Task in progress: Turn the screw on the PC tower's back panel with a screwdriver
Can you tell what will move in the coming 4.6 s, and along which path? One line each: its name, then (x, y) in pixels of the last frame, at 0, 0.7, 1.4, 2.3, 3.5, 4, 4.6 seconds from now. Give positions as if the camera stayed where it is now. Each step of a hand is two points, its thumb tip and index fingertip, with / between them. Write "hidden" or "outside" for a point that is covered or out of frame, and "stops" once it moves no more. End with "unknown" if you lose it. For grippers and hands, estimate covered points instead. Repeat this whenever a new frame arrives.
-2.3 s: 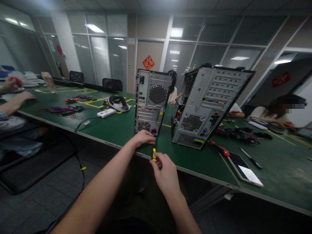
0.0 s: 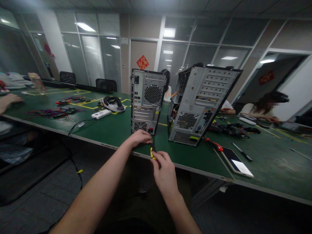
left hand: (155, 139)/(152, 139) (153, 138)/(148, 134) stops
right hand: (154, 158)/(150, 153) (154, 159)/(152, 157) (156, 159)/(153, 155) (156, 158)/(154, 153) (155, 158)/(153, 155) (153, 157)/(153, 160) (155, 158)/(153, 155)

